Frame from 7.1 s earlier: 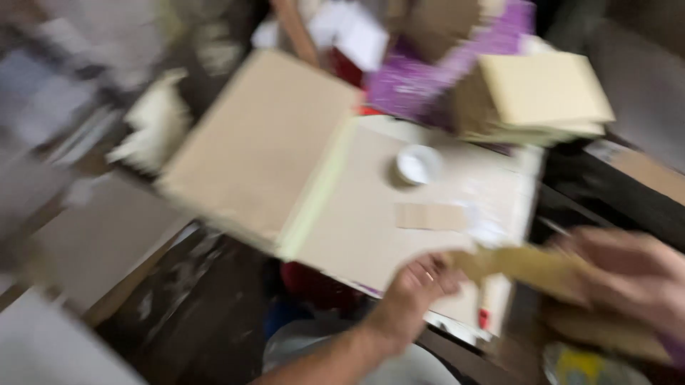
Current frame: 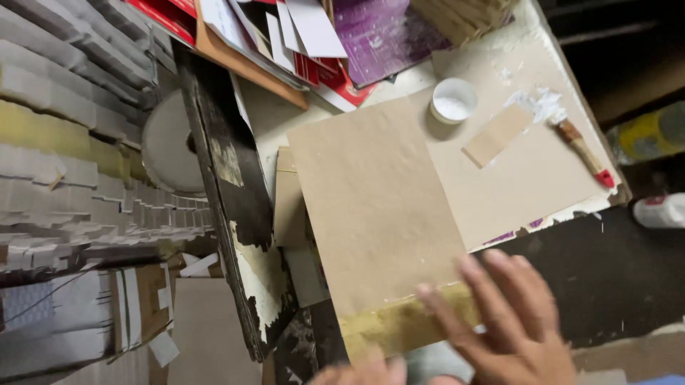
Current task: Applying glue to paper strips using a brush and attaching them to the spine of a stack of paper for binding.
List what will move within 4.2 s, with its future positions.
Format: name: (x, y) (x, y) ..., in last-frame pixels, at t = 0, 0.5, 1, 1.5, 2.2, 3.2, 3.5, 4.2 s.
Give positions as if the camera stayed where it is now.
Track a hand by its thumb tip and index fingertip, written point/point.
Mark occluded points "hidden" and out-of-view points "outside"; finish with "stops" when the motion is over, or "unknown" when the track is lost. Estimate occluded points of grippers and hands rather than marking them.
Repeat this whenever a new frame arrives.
glued brown paper strip: (407, 321) (419, 335) (404, 326) (413, 327) (413, 327) (435, 338) (447, 360) (444, 347)
paper pad with brown cover: (377, 222) (377, 222) (377, 222) (377, 222) (377, 222) (377, 222) (377, 222) (391, 225)
left hand: outside/(377, 356) (372, 361)/(382, 330) (462, 365)/(447, 322) outside/(266, 360) (320, 361)/(278, 315) (352, 375)/(309, 331) outside/(376, 342) (438, 376)/(420, 294)
right hand: (429, 378)/(424, 295) outside/(494, 299) (455, 383)/(448, 311) (507, 338)/(504, 275) (523, 306)/(536, 231) (535, 327)/(563, 245) (501, 330)/(535, 269) (475, 355)/(473, 261)

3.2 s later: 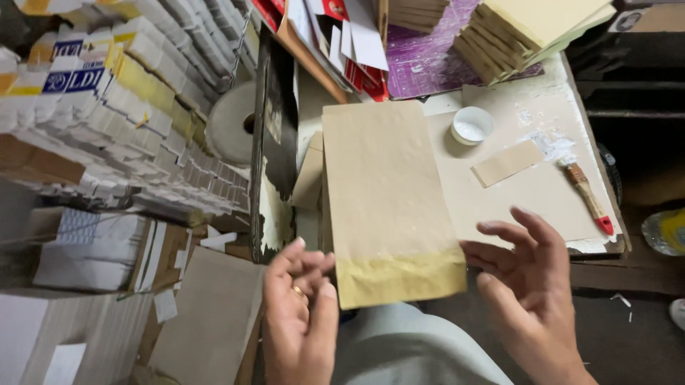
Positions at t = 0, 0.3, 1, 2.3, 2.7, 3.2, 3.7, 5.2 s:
glued brown paper strip: (401, 278) (406, 287) (406, 280) (403, 273) (400, 268) (422, 257) (419, 221) (425, 159)
paper pad with brown cover: (390, 198) (390, 198) (387, 194) (384, 194) (379, 187) (379, 171) (378, 163) (403, 153)
left hand: (326, 287)/(300, 244) (380, 295)/(348, 233) (395, 298)/(391, 215) (363, 307)/(377, 224) (381, 289)/(378, 205) (410, 287)/(422, 215) (403, 245)/(413, 180) (340, 212)/(339, 129)
right hand: (487, 279)/(518, 210) (456, 275)/(485, 213) (431, 292)/(438, 199) (449, 299)/(458, 204) (443, 281)/(451, 195) (437, 270)/(456, 193) (429, 235)/(468, 154) (497, 137)/(542, 47)

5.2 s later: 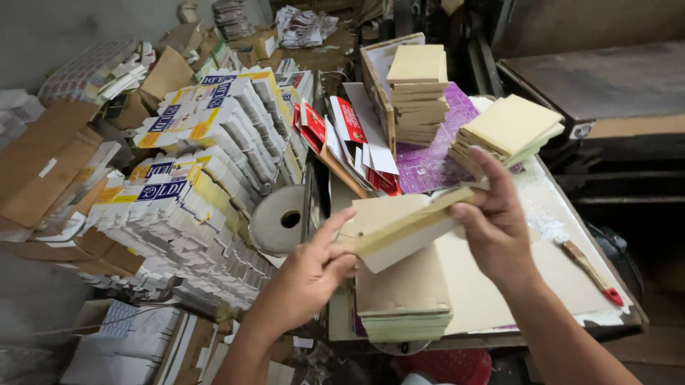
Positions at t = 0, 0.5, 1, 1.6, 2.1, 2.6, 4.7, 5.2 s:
glued brown paper strip: (412, 226) (425, 236) (405, 281) (435, 328) (429, 382) outside (459, 152) (456, 144)
paper pad with brown cover: (405, 227) (413, 237) (396, 265) (406, 287) (424, 300) (424, 306) (495, 108) (491, 128)
left hand: (356, 263)/(354, 209) (373, 268)/(368, 216) (410, 231)/(423, 175) (383, 306)/(396, 258) outside/(297, 342) (461, 376)/outside unknown
right hand: (457, 208)/(473, 154) (462, 219)/(485, 156) (433, 252)/(461, 174) (423, 292)/(453, 214) (442, 294)/(461, 255) (450, 335)/(482, 281) (528, 105)/(592, 89) (488, 148)/(529, 111)

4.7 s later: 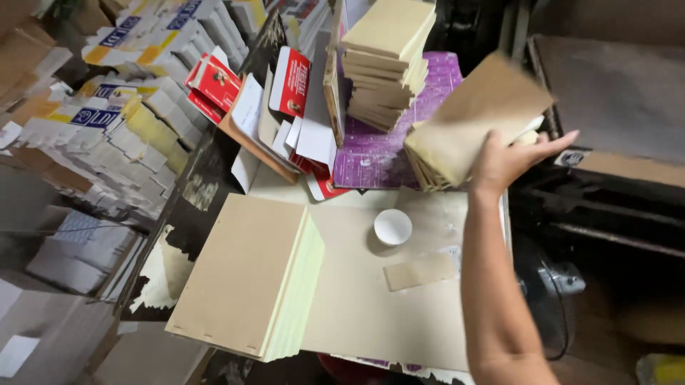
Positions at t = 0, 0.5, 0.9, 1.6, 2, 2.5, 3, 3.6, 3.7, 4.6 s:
paper pad with brown cover: (482, 118) (468, 138) stops
red-tipped wooden brush: hidden hidden hidden (499, 314) (530, 315) (483, 263) (445, 223) (394, 225) (399, 220) (404, 216)
right hand: (501, 131)/(585, 132) (433, 176)/(485, 145) (464, 201)/(496, 174) (500, 338)/(513, 322) (523, 357)/(528, 315) (479, 263)/(477, 255) (441, 225)/(441, 216) (387, 229)/(386, 222) (393, 227)/(391, 220) (397, 217)/(398, 216)

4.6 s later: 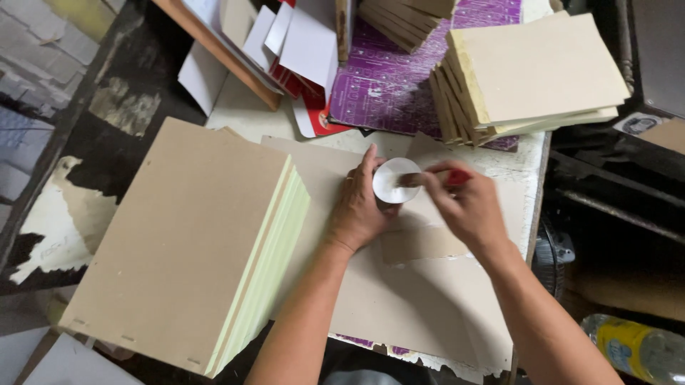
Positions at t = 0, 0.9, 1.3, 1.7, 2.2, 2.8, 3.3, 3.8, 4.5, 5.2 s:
red-tipped wooden brush: (431, 179) (449, 163) (415, 178) (411, 183) (447, 169) (512, 212) (449, 260) (502, 256) (506, 249) (447, 273)
left hand: (399, 206)/(368, 144) (403, 204)/(367, 145) (406, 205)/(366, 143) (406, 207)/(365, 144) (403, 206)/(366, 147) (417, 223)/(365, 153) (377, 268)/(387, 249) (380, 264)/(388, 251) stops
right hand: (422, 180)/(423, 177) (461, 147)/(448, 162) (405, 176)/(408, 177) (402, 183)/(405, 180) (472, 155)/(455, 168) (545, 206)/(520, 215) (452, 262)/(450, 255) (498, 256)/(496, 254) (507, 247)/(503, 244) (447, 276)/(449, 269)

